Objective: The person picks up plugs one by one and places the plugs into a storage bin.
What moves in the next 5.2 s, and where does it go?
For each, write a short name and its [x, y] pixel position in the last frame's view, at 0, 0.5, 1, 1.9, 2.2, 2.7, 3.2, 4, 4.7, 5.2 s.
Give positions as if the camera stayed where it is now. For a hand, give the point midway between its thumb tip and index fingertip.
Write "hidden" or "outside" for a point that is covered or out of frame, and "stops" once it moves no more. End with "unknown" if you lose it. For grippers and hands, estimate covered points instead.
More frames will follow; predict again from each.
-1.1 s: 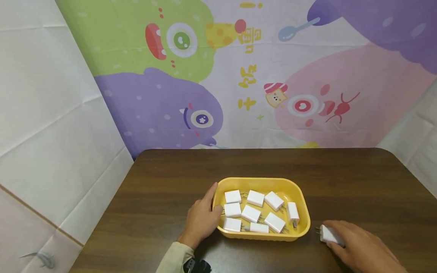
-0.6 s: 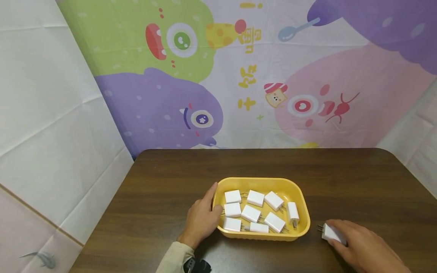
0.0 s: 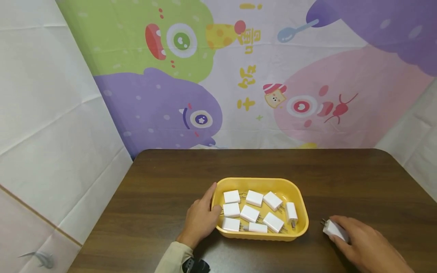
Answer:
white plug charger: [335, 231] [335, 221] [326, 210] [282, 202] [271, 201] [262, 205] stops
right hand: [323, 224] [323, 215] [314, 203] [271, 198] [262, 197] [255, 196] [257, 197] [274, 191] [303, 192] [310, 197]

